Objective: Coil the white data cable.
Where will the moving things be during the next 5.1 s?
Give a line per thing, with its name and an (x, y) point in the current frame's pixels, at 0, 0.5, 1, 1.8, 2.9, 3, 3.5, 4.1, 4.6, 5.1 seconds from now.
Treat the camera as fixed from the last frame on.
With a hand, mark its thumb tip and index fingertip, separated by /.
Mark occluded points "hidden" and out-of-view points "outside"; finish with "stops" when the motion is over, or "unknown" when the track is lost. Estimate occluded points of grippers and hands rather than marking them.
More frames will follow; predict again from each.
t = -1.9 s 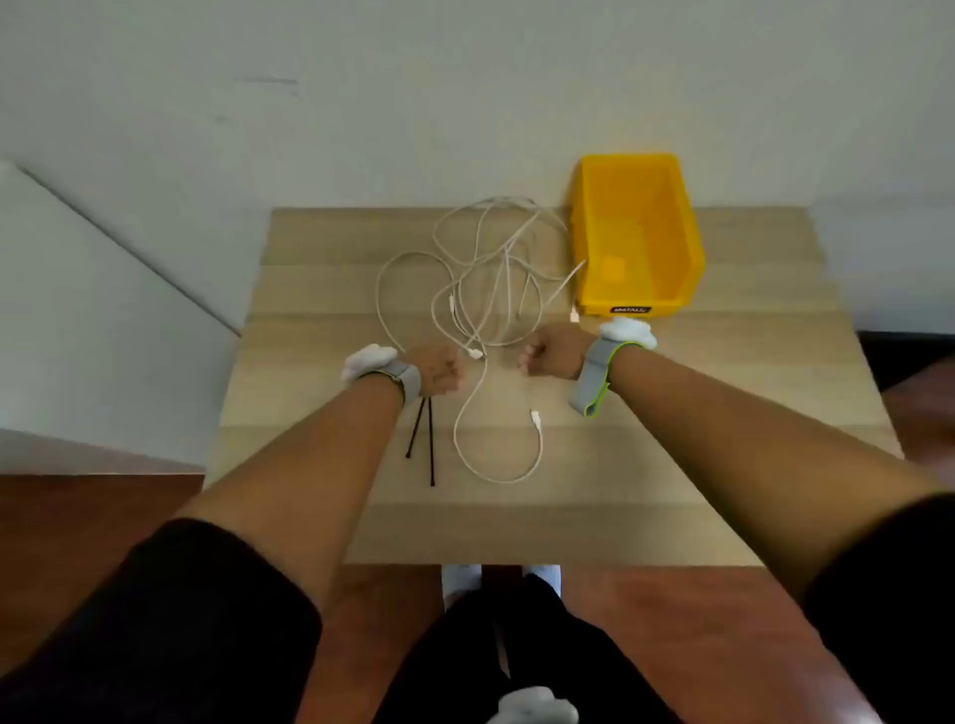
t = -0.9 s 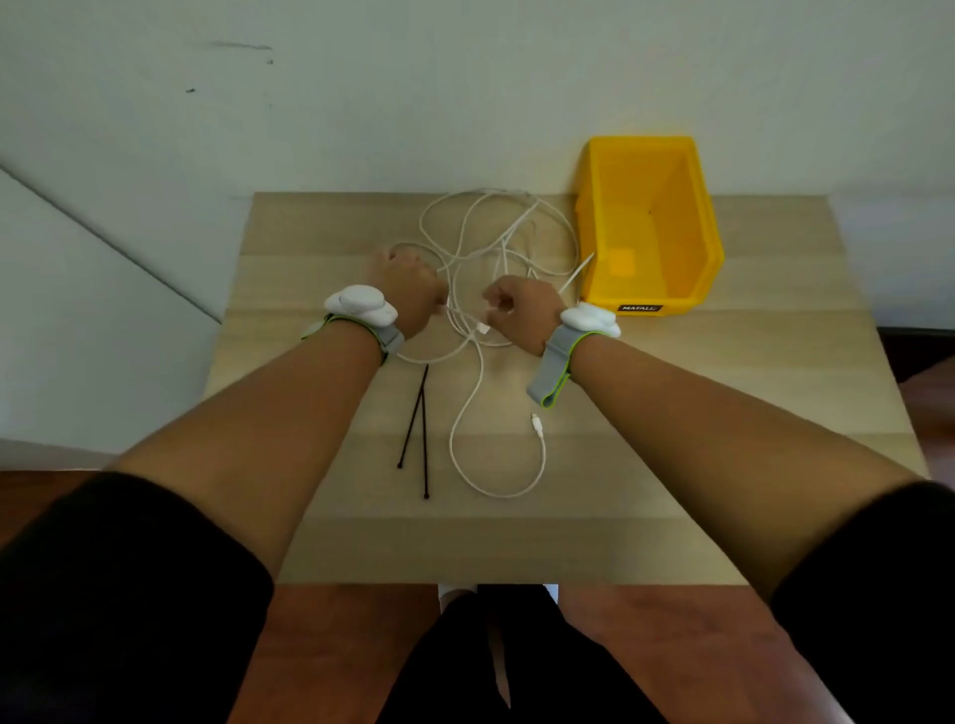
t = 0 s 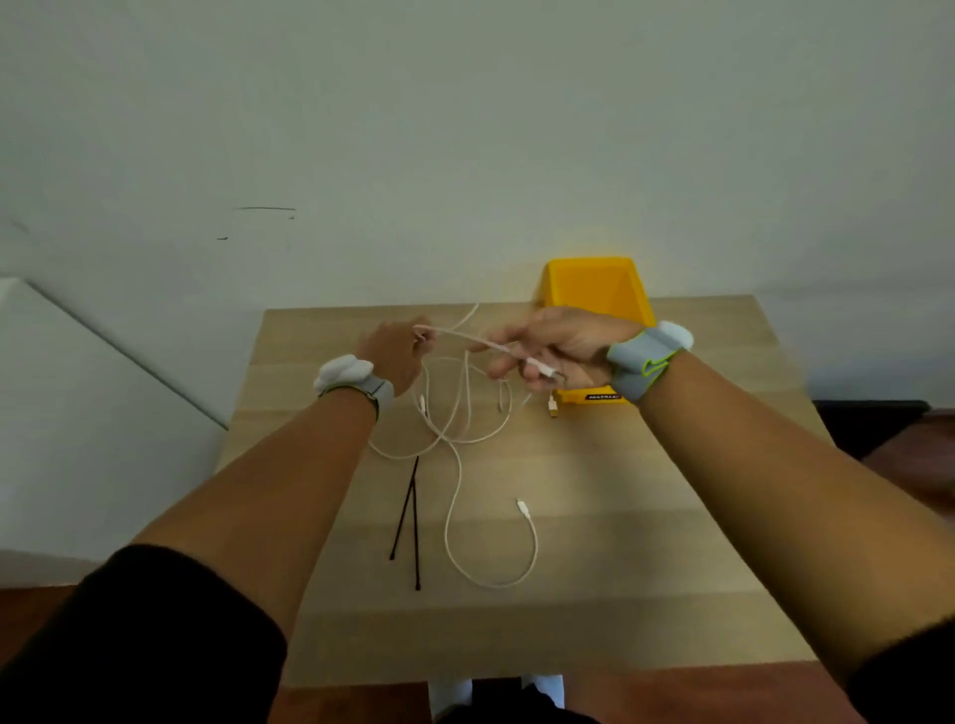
white data cable: (455, 396) (462, 370) (463, 382) (461, 345) (459, 336) (474, 331) (475, 342) (530, 285) (558, 237) (517, 328)
left hand: (428, 338)/(429, 344) (440, 374)/(440, 385) (453, 326)/(462, 329) (455, 293)/(462, 313) (418, 316)/(424, 318) (426, 326)/(431, 327) (453, 302)/(442, 318) (482, 296)/(476, 305) (472, 303)/(471, 305) (479, 271)/(469, 282)
right hand: (515, 350)/(481, 347) (547, 161)/(526, 150) (511, 327)/(501, 337) (551, 244)/(549, 244) (504, 247)/(494, 259) (535, 221)/(525, 216) (507, 326)/(520, 349) (594, 189)/(588, 185) (610, 176)/(587, 166) (499, 293)/(502, 326)

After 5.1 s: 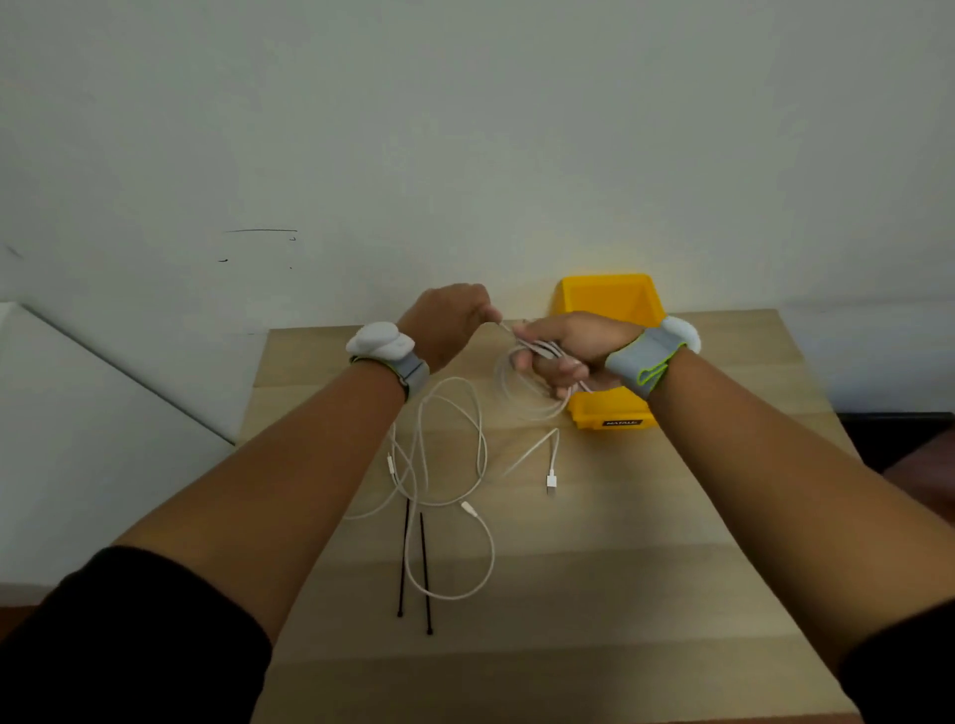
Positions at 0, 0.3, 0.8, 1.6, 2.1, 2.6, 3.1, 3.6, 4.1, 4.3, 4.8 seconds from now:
white data cable: (534, 366) (612, 264) (523, 322) (576, 271) (534, 387) (553, 443) (543, 397) (523, 361) (494, 357) (474, 360) (414, 419)
left hand: (493, 302)/(482, 311) (490, 367)/(481, 375) (471, 305)/(465, 312) (483, 348)/(481, 353) (507, 357)/(496, 344) (531, 456)/(541, 347) (523, 394)/(528, 380) (502, 344)/(505, 359) (482, 305)/(483, 344) (449, 297)/(448, 357) (383, 374)/(385, 427)
right hand: (514, 326)/(518, 363) (655, 217)/(640, 216) (555, 258)/(533, 290) (602, 229)/(584, 227) (500, 368)/(535, 397) (548, 446)/(566, 432) (540, 400)/(563, 388) (552, 316)/(541, 340) (503, 348)/(497, 362) (485, 349)/(481, 368) (416, 415)/(425, 415)

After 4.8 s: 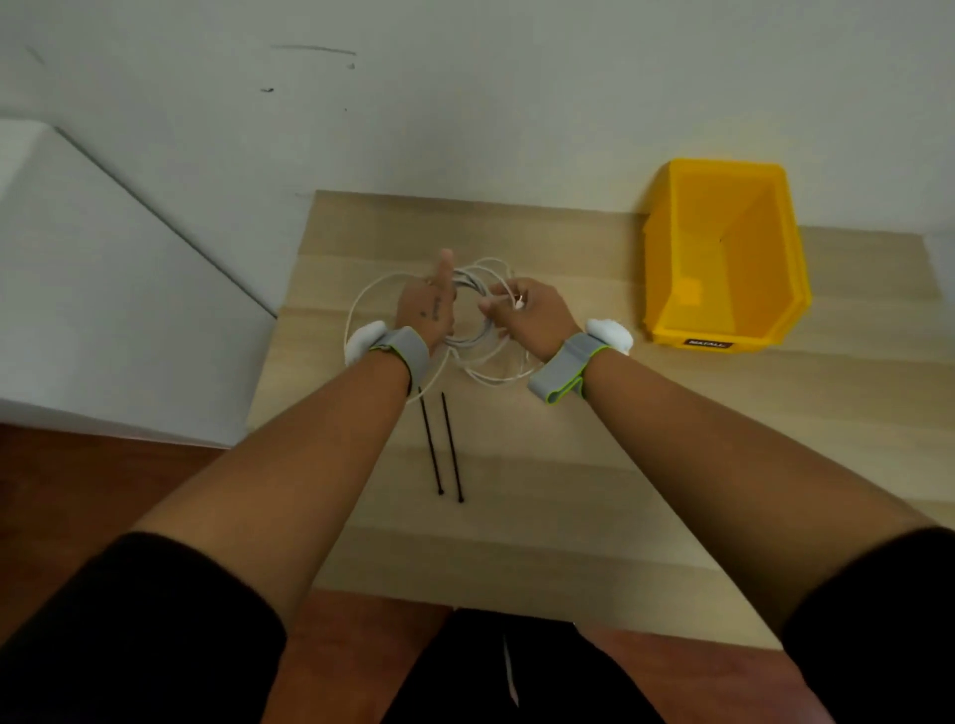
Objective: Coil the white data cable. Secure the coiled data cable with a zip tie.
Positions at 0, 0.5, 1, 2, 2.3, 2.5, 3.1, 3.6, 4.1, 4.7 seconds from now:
white data cable: (477, 306) (365, 382) (364, 378) (474, 342) (480, 346) (496, 351) (516, 347) (527, 354) (526, 344) (516, 357)
black zip tie: (452, 446) (452, 446) (436, 393) (505, 326) (537, 321) (547, 316) (570, 329) (566, 295) (565, 317) (632, 208)
left hand: (448, 248)/(445, 310) (352, 325)/(346, 378) (366, 317)/(348, 370) (451, 269)/(470, 329) (458, 274)/(477, 332) (469, 282)/(494, 337) (503, 290)/(504, 311) (549, 291)/(546, 313) (521, 264)/(516, 301) (561, 308)/(521, 339)
right hand: (479, 302)/(488, 305) (445, 426)/(463, 418) (455, 405)/(464, 408) (516, 346)/(492, 324) (505, 321)/(502, 318) (512, 319)/(514, 309) (530, 322)/(535, 310) (555, 280)/(552, 265) (557, 298)/(561, 325) (618, 216)/(626, 204)

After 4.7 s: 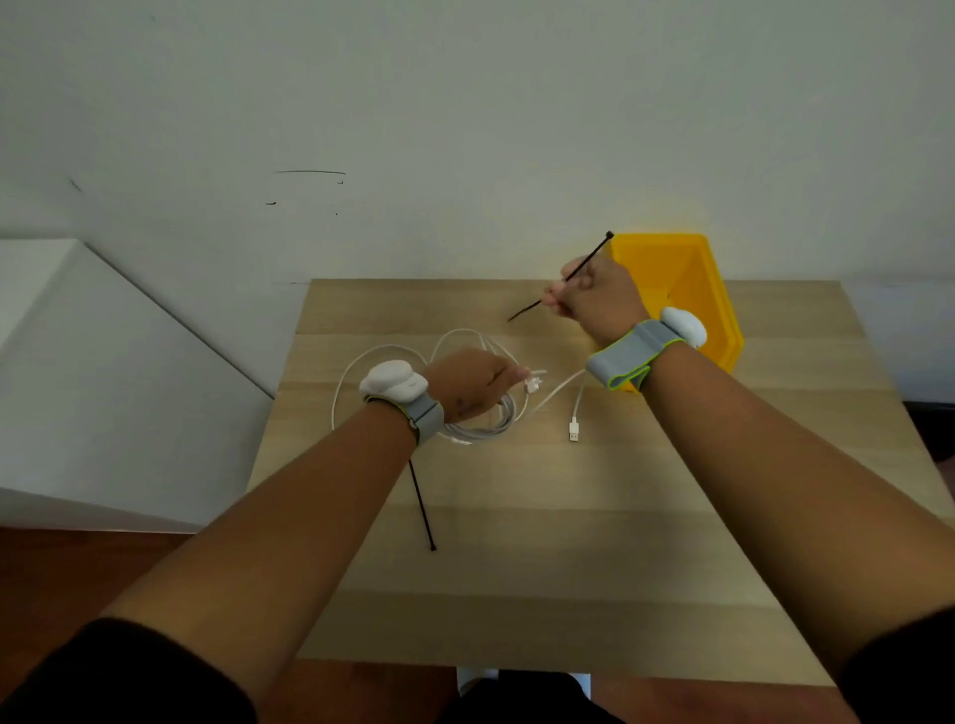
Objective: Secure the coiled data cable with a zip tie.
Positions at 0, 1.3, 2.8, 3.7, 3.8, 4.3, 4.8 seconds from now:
white data cable: (489, 406) (515, 395) (517, 410) (510, 412) (511, 415) (509, 402) (523, 399)
black zip tie: (567, 278) (545, 360) (513, 354) (493, 353) (499, 356) (495, 351) (520, 354)
left hand: (524, 361)/(493, 390) (508, 355)/(517, 350) (490, 351)/(497, 347) (481, 345)/(492, 353) (487, 350)/(493, 357) (484, 344)/(487, 342) (500, 347)/(510, 345)
right hand: (564, 283)/(567, 274) (526, 354)/(524, 360) (521, 367)/(534, 378) (508, 361)/(506, 372) (512, 357)/(509, 368) (499, 354)/(499, 369) (518, 345)/(516, 367)

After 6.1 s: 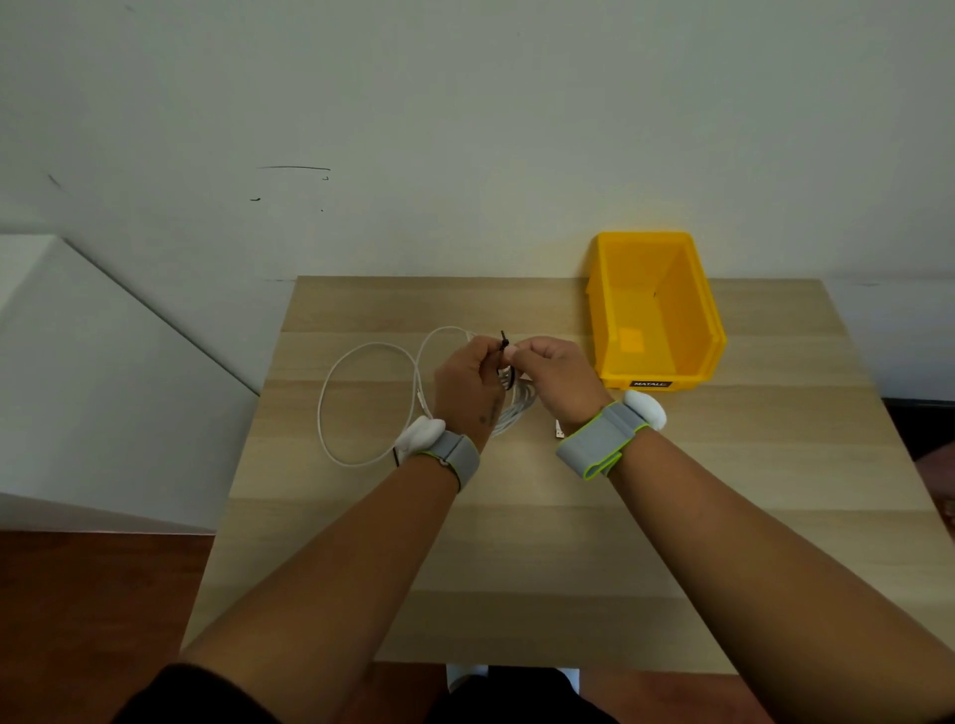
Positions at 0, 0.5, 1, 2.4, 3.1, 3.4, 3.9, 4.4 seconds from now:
white data cable: (513, 400) (518, 403) (523, 379) (559, 374) (587, 340) (568, 341) (605, 319) (660, 291)
black zip tie: (507, 358) (521, 369) (531, 323) (570, 320) (583, 302) (580, 326) (582, 257) (667, 242)
left hand: (493, 347)/(504, 349) (502, 360)/(513, 359) (517, 310)/(529, 308) (571, 342)/(570, 331) (571, 318)/(574, 302) (568, 328)/(565, 304) (585, 284)/(594, 290) (595, 314)/(601, 316)
right hand: (504, 349)/(502, 367) (513, 333)/(527, 347) (533, 282)/(538, 296) (589, 278)/(581, 294) (633, 255)/(626, 260) (657, 248)/(636, 260) (625, 308)/(627, 299) (695, 292)/(686, 300)

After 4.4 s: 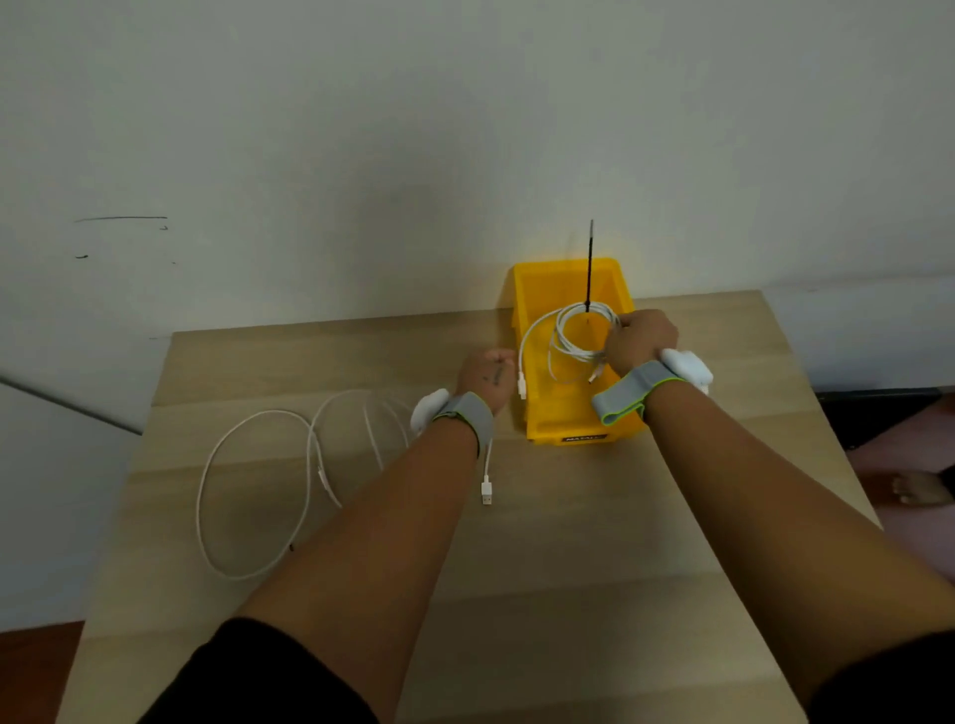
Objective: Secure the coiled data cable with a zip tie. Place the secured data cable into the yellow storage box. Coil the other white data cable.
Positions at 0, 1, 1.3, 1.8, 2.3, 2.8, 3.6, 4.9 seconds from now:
white data cable: (582, 333) (556, 370) (559, 379) (558, 377) (558, 375) (558, 375) hidden hidden
white data cable: (313, 463) (313, 463) (313, 463) (313, 463) (313, 463) (387, 453) (394, 467) (463, 380)
black zip tie: (589, 269) (581, 300) (584, 300) (582, 307) stops
left hand: (510, 367)/(519, 366) (548, 378)/(527, 359) (548, 388)/(526, 357) (456, 389)/(460, 375) (404, 486)/(422, 463) (379, 412)/(395, 424) (441, 395)/(421, 403) (451, 379)/(433, 369)
right hand: (621, 332)/(613, 339) (536, 336)/(541, 357) (544, 343)/(563, 352) (547, 332)/(541, 336) (482, 433)/(478, 423) (474, 442)/(480, 452) (486, 393)/(500, 431) (506, 392)/(502, 427)

